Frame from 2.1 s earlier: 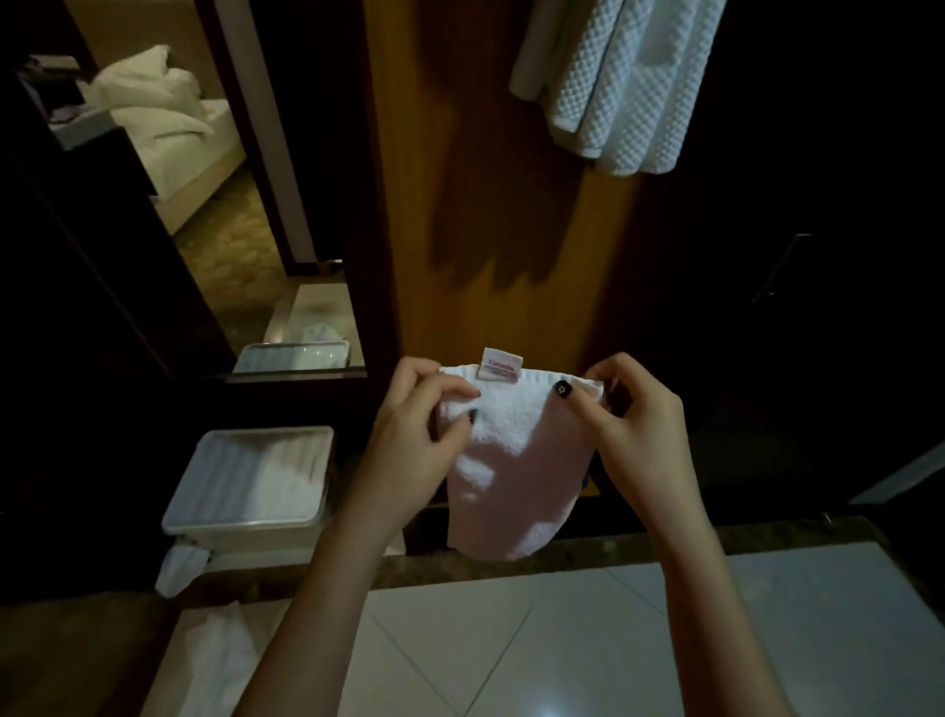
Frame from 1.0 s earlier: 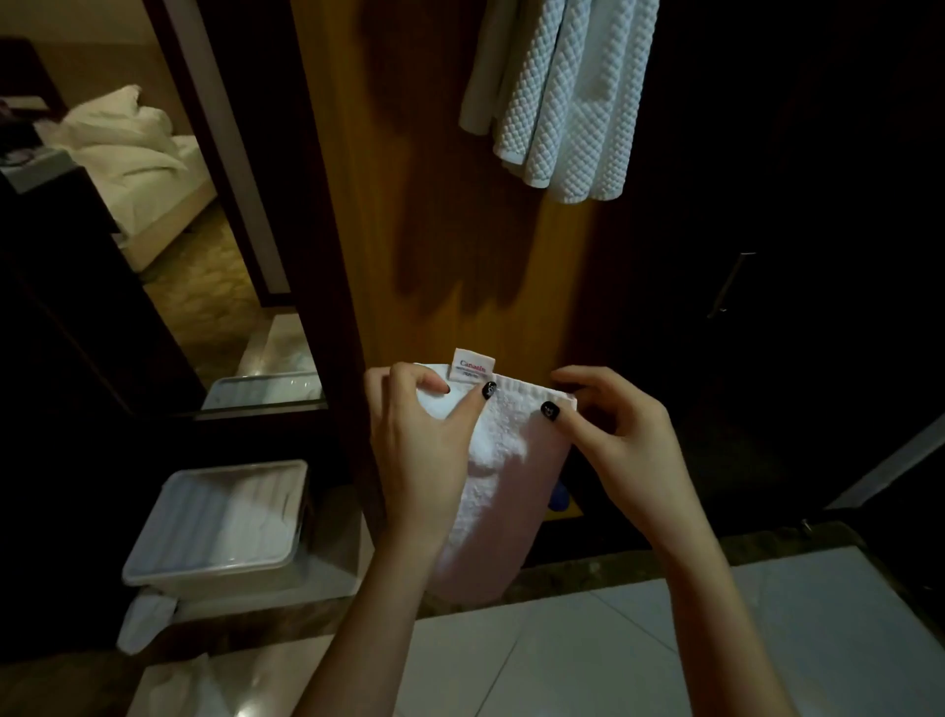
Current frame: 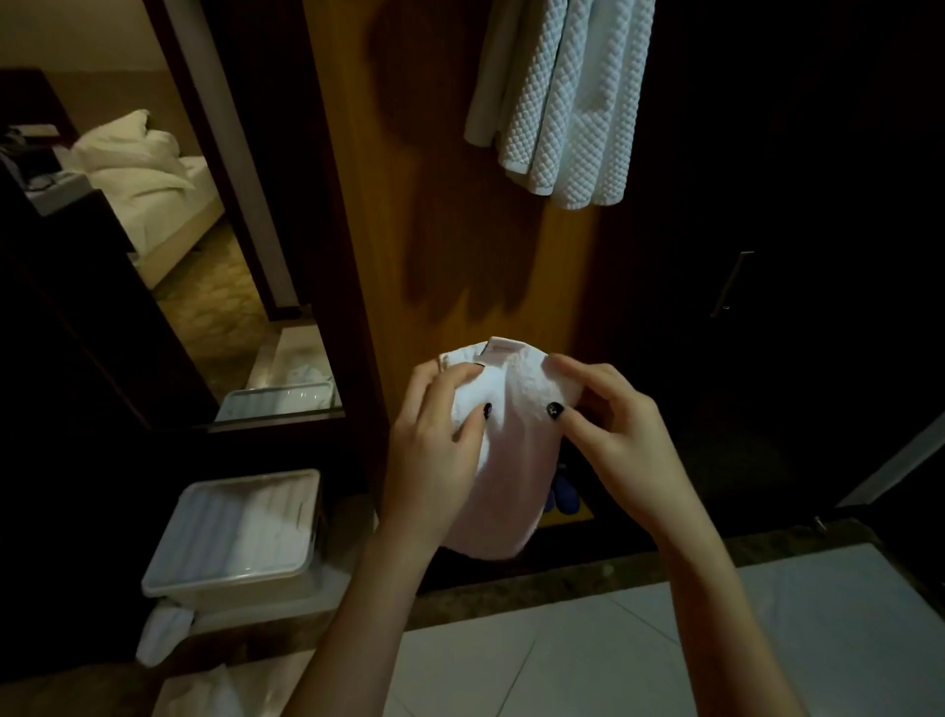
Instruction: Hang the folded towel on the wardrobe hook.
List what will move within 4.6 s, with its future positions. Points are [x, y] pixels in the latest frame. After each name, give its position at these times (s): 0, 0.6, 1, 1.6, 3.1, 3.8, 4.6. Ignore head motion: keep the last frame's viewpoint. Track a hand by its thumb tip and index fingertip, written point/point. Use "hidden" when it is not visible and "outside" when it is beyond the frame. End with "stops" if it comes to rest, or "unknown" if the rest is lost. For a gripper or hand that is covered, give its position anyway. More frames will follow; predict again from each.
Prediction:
small white towel with label: [509, 451] [490, 490] [487, 502] [480, 498] [554, 450] [546, 466] [532, 426]
left hand: [473, 400]/[473, 366] [502, 400]/[501, 363] [480, 399]/[484, 370] [478, 399]/[489, 394] [518, 432]/[533, 439] [519, 464]/[524, 457] [480, 446]/[502, 425]
right hand: [554, 402]/[541, 360] [532, 388]/[516, 355] [525, 407]/[512, 372] [507, 410]/[520, 404] [574, 318]/[554, 323] [587, 331]/[565, 348] [607, 286]/[593, 310]

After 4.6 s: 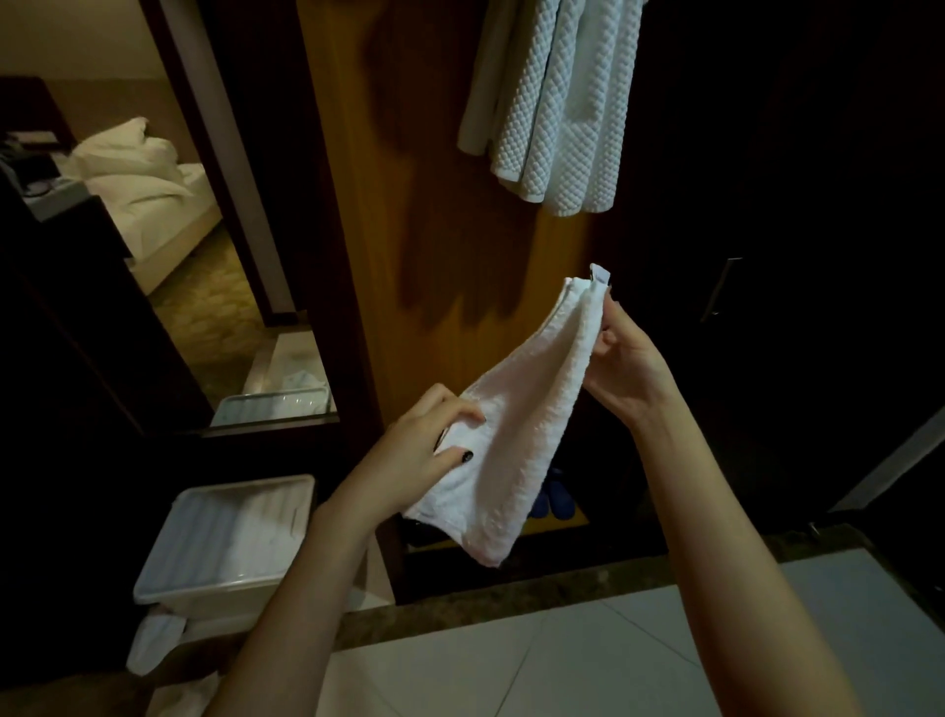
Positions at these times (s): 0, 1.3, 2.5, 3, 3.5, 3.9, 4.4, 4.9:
small white towel with label: [520, 426] [536, 364] [595, 261] outside outside outside outside outside
left hand: [469, 446]/[490, 425] [494, 431]/[486, 435] [496, 276]/[515, 264] outside outside outside outside outside
right hand: [592, 290]/[577, 312] [602, 268]/[577, 272] [724, 242]/[700, 222] outside outside outside outside outside

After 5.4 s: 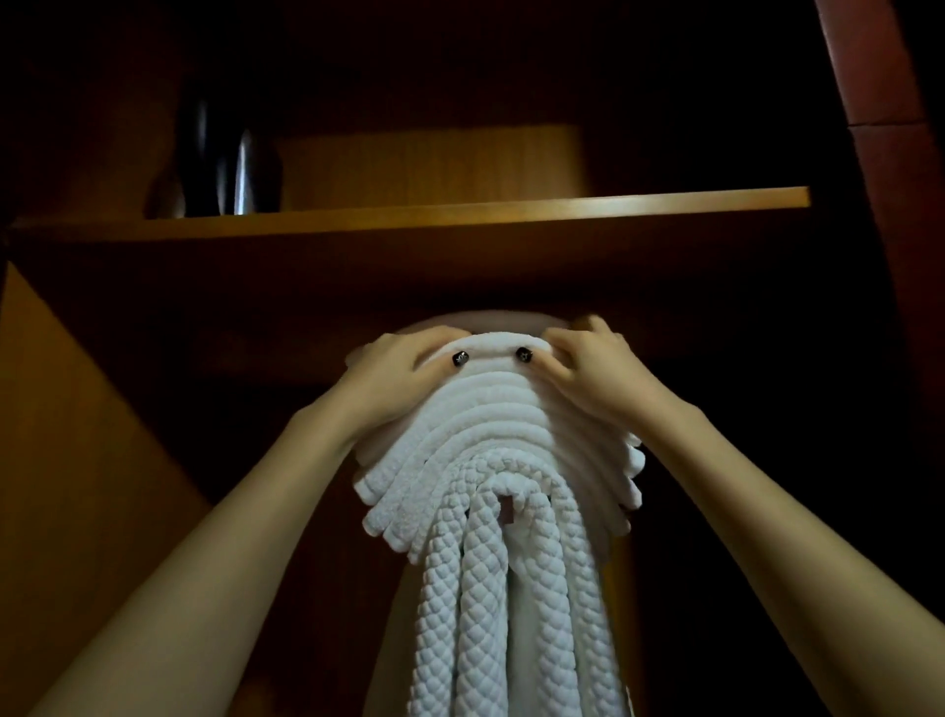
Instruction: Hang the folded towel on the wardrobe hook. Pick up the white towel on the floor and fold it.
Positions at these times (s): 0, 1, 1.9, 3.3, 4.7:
left hand: [464, 348]/[475, 334] [455, 366]/[451, 330] unknown
right hand: [523, 350]/[562, 374] [559, 372]/[551, 343] unknown

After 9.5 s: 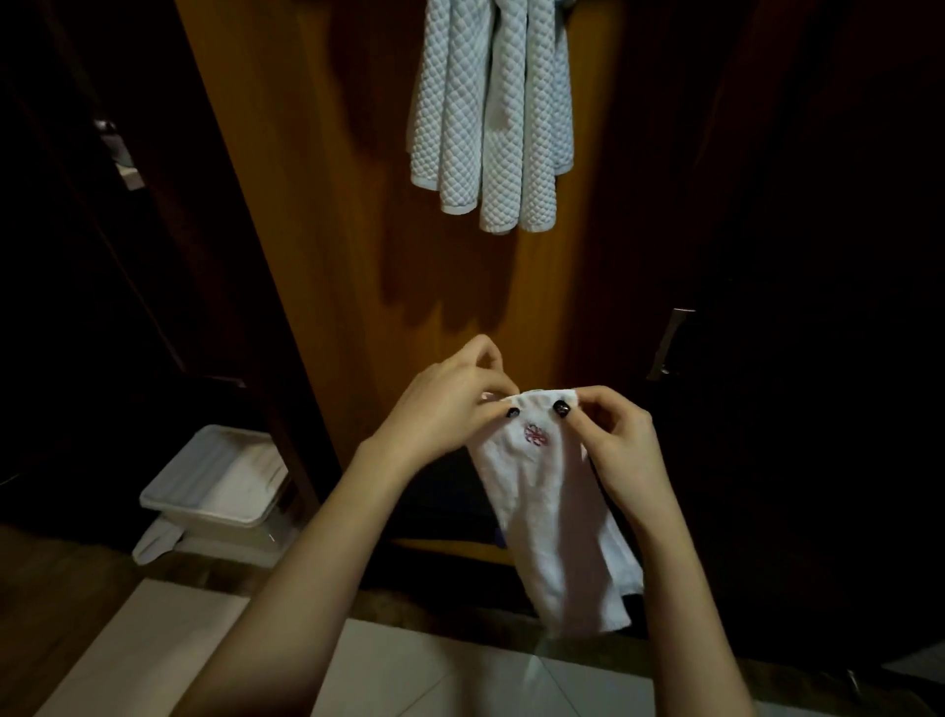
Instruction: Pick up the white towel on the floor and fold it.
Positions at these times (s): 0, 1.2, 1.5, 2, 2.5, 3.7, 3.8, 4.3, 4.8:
small white towel with red flower: [555, 520] [491, 517] [499, 512] [501, 488] [482, 419] [481, 406] [475, 407] [454, 398] [441, 378]
left hand: [516, 401]/[518, 397] [506, 421]/[468, 423] [492, 413]/[467, 409] [491, 404]/[476, 350] [451, 331]/[469, 311] [412, 336]/[403, 311] [414, 333]/[401, 304] [405, 305]/[391, 276] [409, 270]/[404, 233]
right hand: [561, 405]/[554, 403] [507, 417]/[501, 410] [506, 407]/[516, 413] [514, 391]/[533, 389] [527, 385]/[517, 394] [560, 437]/[571, 438] [544, 445]/[543, 428] [515, 445]/[509, 472] [497, 452]/[498, 481]

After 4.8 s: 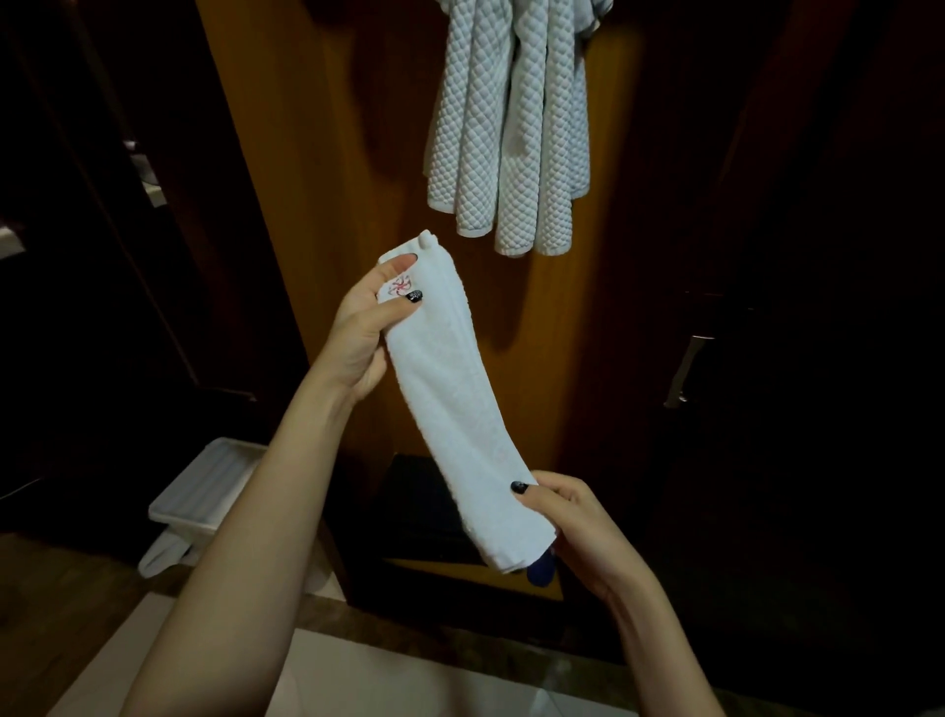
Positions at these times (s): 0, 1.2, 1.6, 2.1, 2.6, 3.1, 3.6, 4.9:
small white towel with red flower: [455, 407] [499, 313] [501, 117] outside outside outside outside outside
left hand: [425, 296]/[421, 259] [422, 276]/[418, 243] [398, 112]/[389, 63] outside outside outside outside outside
right hand: [512, 486]/[511, 515] [606, 371]/[591, 356] [614, 152]/[610, 124] outside outside outside outside outside

